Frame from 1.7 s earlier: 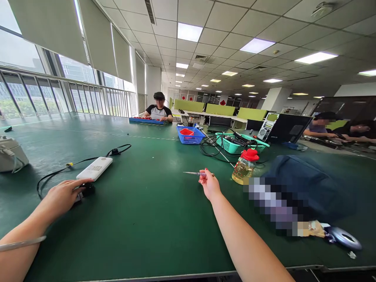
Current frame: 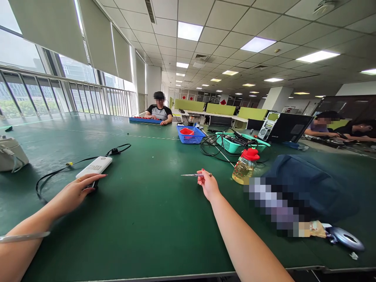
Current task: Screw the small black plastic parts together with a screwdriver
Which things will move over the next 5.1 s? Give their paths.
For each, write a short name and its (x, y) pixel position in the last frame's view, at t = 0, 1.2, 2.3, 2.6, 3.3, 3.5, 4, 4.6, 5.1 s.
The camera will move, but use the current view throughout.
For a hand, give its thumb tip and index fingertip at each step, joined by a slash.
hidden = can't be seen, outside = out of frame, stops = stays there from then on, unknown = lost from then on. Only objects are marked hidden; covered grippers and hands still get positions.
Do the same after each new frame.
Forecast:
slim screwdriver: (196, 175) (199, 176) (188, 184) (188, 184) (188, 183) (186, 184) (183, 189) (188, 183) (189, 175)
black plastic housing block: (93, 186) (168, 179) (177, 182) (177, 182) (177, 182) (175, 180) stops
left hand: (94, 186)/(105, 176) (165, 178)/(172, 173) (176, 185)/(179, 173) (176, 184)/(178, 173) (175, 185)/(178, 174) (175, 185)/(176, 172) (174, 183)/(174, 178) stops
right hand: (201, 168)/(198, 172) (201, 163)/(202, 173) (183, 178)/(184, 187) (179, 180)/(181, 187) (180, 178)/(181, 185) (178, 182)/(179, 187) (175, 185)/(179, 194) (184, 176)/(182, 186) (185, 174)/(183, 177)

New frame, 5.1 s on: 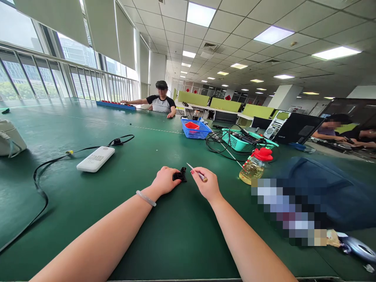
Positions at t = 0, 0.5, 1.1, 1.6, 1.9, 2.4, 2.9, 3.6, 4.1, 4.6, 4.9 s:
slim screwdriver: (197, 172) (200, 172) (198, 173) (198, 176) (193, 180) (196, 175) (198, 173) (199, 169) (196, 170) (193, 174) (194, 173)
small black plastic insert: (183, 170) (183, 170) (183, 170) (183, 170) (183, 170) (183, 170) (183, 170) (183, 170) (183, 170) (177, 173) (174, 175)
left hand: (180, 181)/(180, 174) (179, 183)/(181, 173) (179, 183)/(182, 173) (179, 184)/(182, 173) (179, 184)/(182, 173) (179, 184)/(182, 174) (178, 176)/(184, 168) (182, 177)/(182, 169) (173, 176)/(171, 172) (176, 176)/(173, 167) (178, 179)/(176, 174)
right hand: (193, 171)/(191, 174) (197, 168)/(194, 172) (195, 168)/(192, 174) (195, 172)/(191, 179) (191, 178)/(186, 182) (193, 172)/(188, 177) (195, 169)/(192, 170) (200, 167)/(197, 167) (195, 171)/(192, 169) (192, 173)/(188, 172) (198, 169)/(193, 171)

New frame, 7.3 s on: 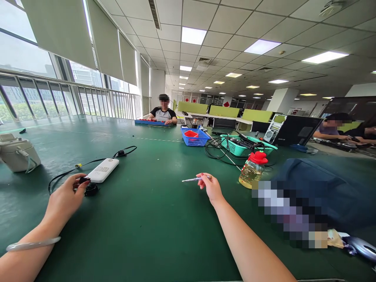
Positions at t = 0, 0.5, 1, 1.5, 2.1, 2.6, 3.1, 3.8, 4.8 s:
black plastic housing block: (91, 190) (92, 190) (93, 188) (94, 188) (93, 189) (92, 189) (92, 189) (96, 187) (182, 183)
left hand: (88, 180)/(85, 176) (87, 182)/(92, 174) (93, 183)/(94, 178) (93, 183)/(96, 177) (98, 186)/(97, 179) (74, 201)/(78, 198) unknown

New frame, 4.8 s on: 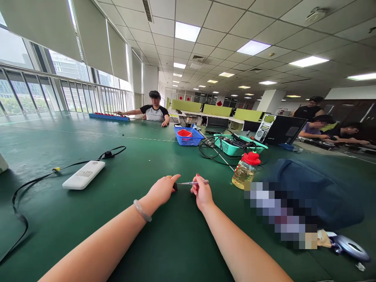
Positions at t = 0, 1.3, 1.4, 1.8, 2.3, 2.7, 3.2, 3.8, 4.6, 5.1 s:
slim screwdriver: (193, 183) (179, 201) (178, 201) (176, 204) (178, 203) (187, 188) (181, 200) (186, 185) (194, 178) (189, 182)
left hand: (171, 190)/(180, 176) (169, 189)/(174, 181) (169, 189)/(174, 180) (169, 189)/(174, 181) (169, 190)/(174, 181) (172, 190)/(174, 179) (170, 190)/(174, 182) stops
right hand: (197, 172)/(195, 181) (174, 199)/(174, 203) (175, 199)/(173, 202) (173, 202)/(174, 207) (172, 200)/(175, 204) (183, 182)/(184, 191) (172, 200)/(176, 203) (182, 181)/(183, 186) (191, 176)/(191, 178) (186, 179)/(185, 183)

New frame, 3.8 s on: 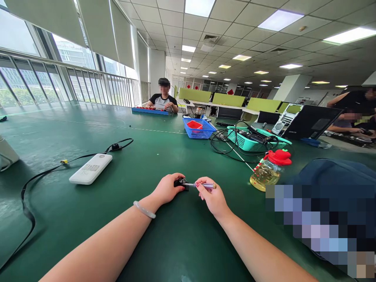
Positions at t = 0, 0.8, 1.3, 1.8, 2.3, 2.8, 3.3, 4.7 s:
slim screwdriver: (200, 186) (209, 178) (203, 181) (204, 185) (204, 185) (195, 192) (201, 187) (204, 176)
right hand: (196, 181)/(196, 185) (206, 175)/(205, 177) (200, 179)/(198, 182) (201, 184)/(199, 188) (202, 183)/(200, 188) (190, 191)/(186, 193) (198, 185)/(195, 189) (203, 174)/(201, 174)

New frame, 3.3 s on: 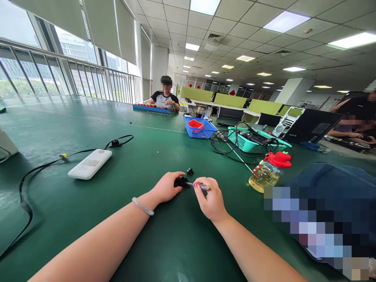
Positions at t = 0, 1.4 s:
slim screwdriver: (200, 186) (203, 175)
right hand: (197, 184)/(194, 188) (202, 174)/(200, 173)

